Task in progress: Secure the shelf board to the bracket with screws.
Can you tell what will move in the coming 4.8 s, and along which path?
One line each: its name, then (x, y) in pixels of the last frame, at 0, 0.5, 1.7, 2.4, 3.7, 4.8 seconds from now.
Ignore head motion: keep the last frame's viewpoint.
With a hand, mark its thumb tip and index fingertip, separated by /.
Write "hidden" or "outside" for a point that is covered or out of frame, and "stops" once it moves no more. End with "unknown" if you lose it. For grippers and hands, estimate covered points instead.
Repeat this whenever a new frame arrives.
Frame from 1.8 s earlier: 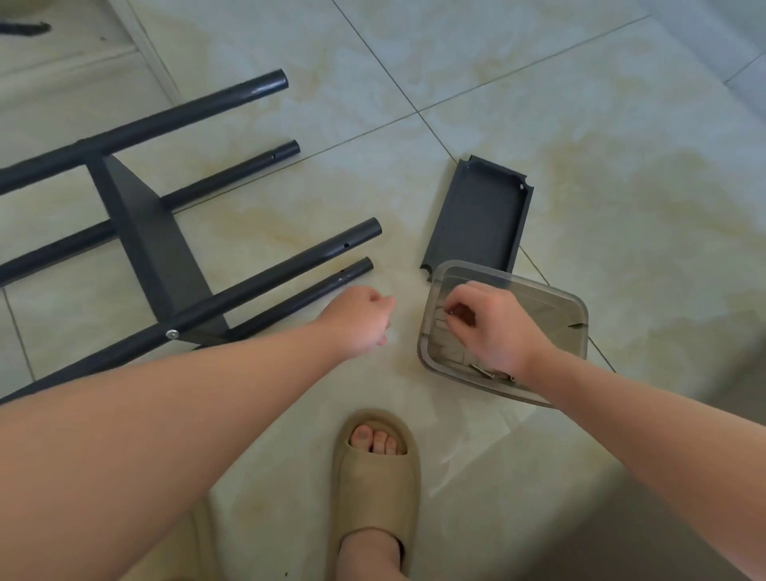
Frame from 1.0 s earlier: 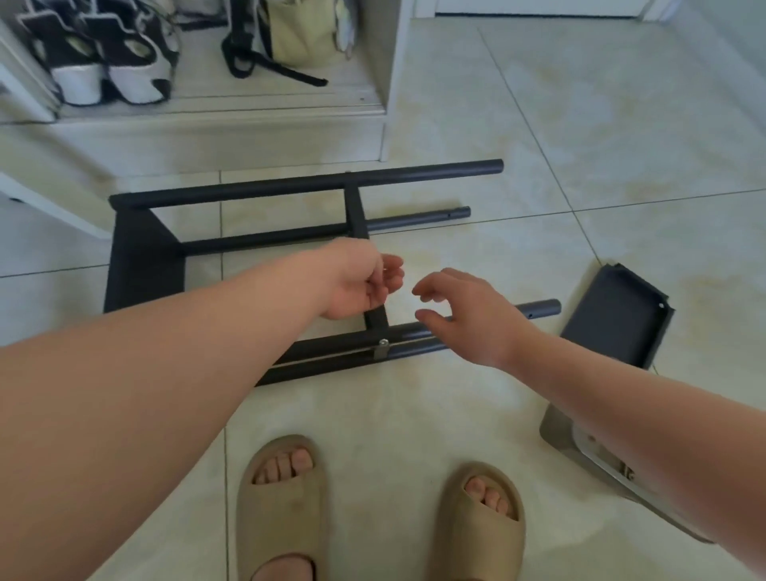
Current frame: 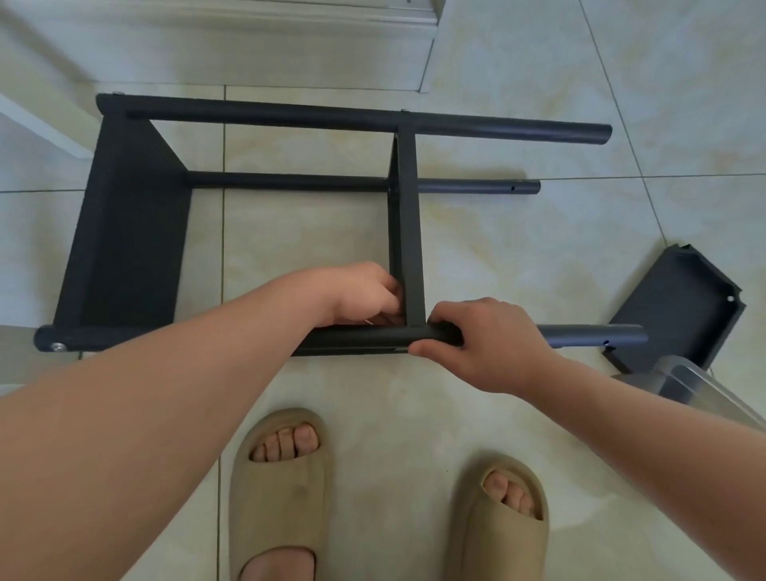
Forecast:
right hand: (409, 344)/(433, 329) (403, 341)/(404, 241) stops

